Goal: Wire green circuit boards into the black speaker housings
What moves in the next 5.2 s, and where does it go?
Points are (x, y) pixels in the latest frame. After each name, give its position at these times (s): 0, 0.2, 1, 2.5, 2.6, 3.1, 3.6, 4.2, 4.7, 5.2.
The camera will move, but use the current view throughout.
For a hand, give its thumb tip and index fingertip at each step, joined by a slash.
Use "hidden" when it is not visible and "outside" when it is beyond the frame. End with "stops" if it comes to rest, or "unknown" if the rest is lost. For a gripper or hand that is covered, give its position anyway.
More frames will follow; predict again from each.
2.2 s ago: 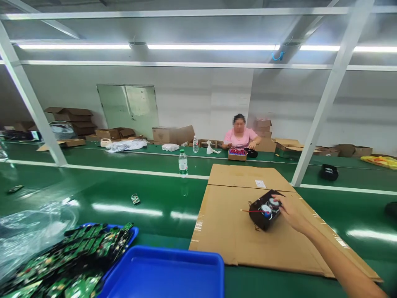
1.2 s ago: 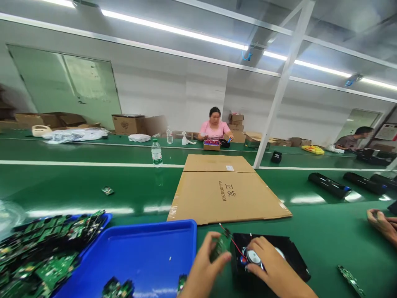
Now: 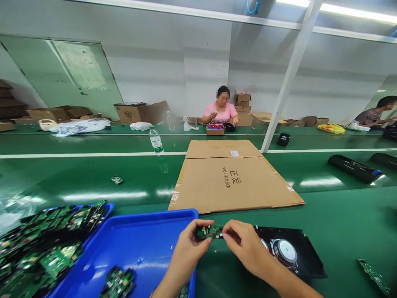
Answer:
black speaker housing: (282, 253) (282, 253) (282, 253) (274, 250) (274, 250) (276, 245) stops
small green circuit board: (210, 232) (208, 228) (218, 234) (238, 268) (255, 259) (255, 231) (252, 228) (254, 229) (255, 232) (260, 238)
left hand: (213, 237)/(211, 225) (213, 231)/(199, 232) (222, 241)/(222, 226) (247, 268)/(240, 255) (266, 262)/(254, 248) (258, 234)/(254, 223) (257, 232)/(253, 223) (255, 233)/(256, 221) (258, 236)/(260, 243) (255, 239)/(263, 240)
right hand: (226, 235)/(225, 242) (230, 226)/(232, 234) (229, 233)/(229, 249) (286, 241)/(274, 247) (294, 251)/(277, 256) (291, 257)/(272, 262) (266, 234)/(264, 236) (263, 239)/(257, 244) (264, 241)/(265, 251) (268, 241)/(266, 252)

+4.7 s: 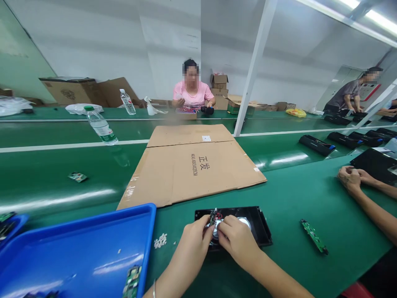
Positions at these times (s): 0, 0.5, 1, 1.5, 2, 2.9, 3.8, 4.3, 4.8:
small green circuit board: (212, 220) (217, 225) (216, 223) (217, 224) (210, 232) (210, 223) (211, 223) (216, 223) (219, 226)
left hand: (212, 225)/(215, 230) (211, 227)/(220, 226) (212, 225)/(220, 228) (216, 224)/(223, 225) (208, 235)/(214, 236) (209, 222)/(211, 226) (211, 223)/(210, 227) (211, 228)/(216, 229) (215, 231)/(219, 232)
right hand: (221, 227)/(221, 237) (223, 228)/(221, 238) (222, 225)/(221, 236) (220, 223)/(217, 224) (227, 212)/(216, 205) (226, 231)/(225, 236) (223, 224)/(221, 232) (222, 223)/(222, 231) (225, 225)/(217, 216)

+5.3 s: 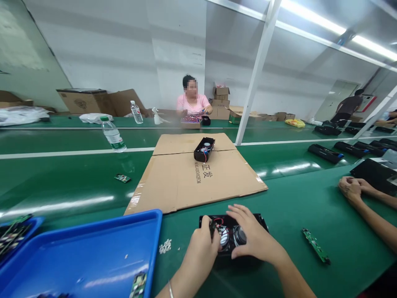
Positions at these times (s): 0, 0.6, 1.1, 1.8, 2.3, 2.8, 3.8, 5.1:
black speaker housing: (233, 235) (277, 198) hidden hidden (302, 197) stops
black speaker housing: (204, 149) (204, 149) (204, 149) (203, 152) (200, 165) (211, 203) (237, 250) (237, 250)
small green circuit board: (123, 178) (123, 178) (123, 178) hidden hidden (128, 204) (145, 228) (159, 247)
left hand: (214, 229)/(215, 229) (158, 212)/(161, 205) (125, 189)/(131, 181) (132, 190)/(132, 184) (121, 181)/(118, 178) (124, 204)/(129, 193) (140, 243)/(154, 215) (162, 249)/(157, 250)
right hand: (230, 255)/(225, 215) (276, 199)/(279, 185) unknown

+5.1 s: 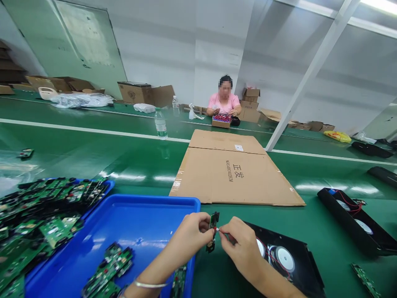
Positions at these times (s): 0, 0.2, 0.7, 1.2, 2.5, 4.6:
small green circuit board: (213, 231) (211, 233) (212, 230) (219, 228) (261, 238) (256, 245)
left hand: (212, 233)/(208, 232) (211, 231)/(203, 232) (210, 233)/(206, 244) (218, 232)/(218, 241) (263, 231)/(251, 231) (254, 249)/(259, 243)
right hand: (223, 228)/(221, 239) (223, 229)/(219, 242) (222, 237)/(215, 239) (228, 238)/(220, 240) (274, 243)/(265, 249) (271, 246)/(263, 234)

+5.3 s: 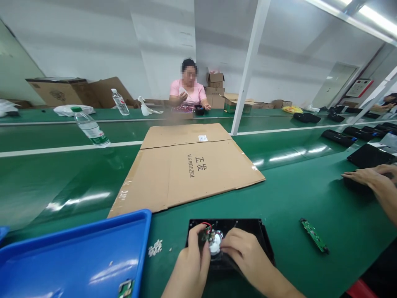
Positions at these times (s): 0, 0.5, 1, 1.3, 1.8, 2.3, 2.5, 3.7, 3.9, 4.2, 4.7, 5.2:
black speaker housing: (230, 243) (230, 243) (230, 243) (230, 243) (230, 243) (226, 244) (226, 239) (288, 211) (303, 205) stops
small green circuit board: (208, 237) (213, 242) (214, 242) (217, 247) (217, 250) (208, 245) (208, 243) (289, 185) (297, 179) stops
left hand: (205, 240)/(204, 227) (208, 246)/(211, 230) (207, 246)/(213, 233) (208, 251)/(221, 242) unknown
right hand: (223, 243)/(218, 254) (226, 243)/(222, 250) (223, 244)/(219, 256) (225, 242)/(221, 246) (225, 247)/(219, 251) (239, 280)/(225, 226) (238, 265)/(227, 224) unknown

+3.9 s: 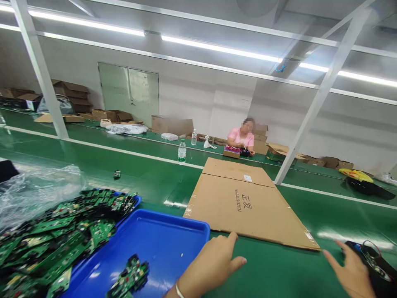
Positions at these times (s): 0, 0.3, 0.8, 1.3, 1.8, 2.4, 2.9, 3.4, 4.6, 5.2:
black speaker housing: (245, 152) (245, 152) (245, 152) (245, 152) (256, 188) (246, 216) (252, 229) (272, 292) (280, 284) (280, 284)
small green circuit board: (190, 285) (190, 285) (190, 285) (190, 285) (190, 285) (190, 285) (190, 285) (219, 261) (243, 260) (244, 275)
left hand: (242, 262)/(236, 245) (234, 253)/(232, 240) (208, 223)/(206, 216) (204, 228)/(202, 224) (173, 250)/(179, 238) (165, 247)/(169, 236) (192, 286)/(203, 269) (212, 256)/(212, 253) (249, 272)/(239, 253) outside/(252, 268)
right hand: (317, 250)/(316, 238) (246, 255)/(244, 237) (240, 244)/(238, 235) (243, 243)/(242, 234) (255, 203)/(252, 194) (257, 209)/(247, 207) (265, 241)/(261, 243) outside (264, 271)/(260, 271) (252, 279)/(246, 291)

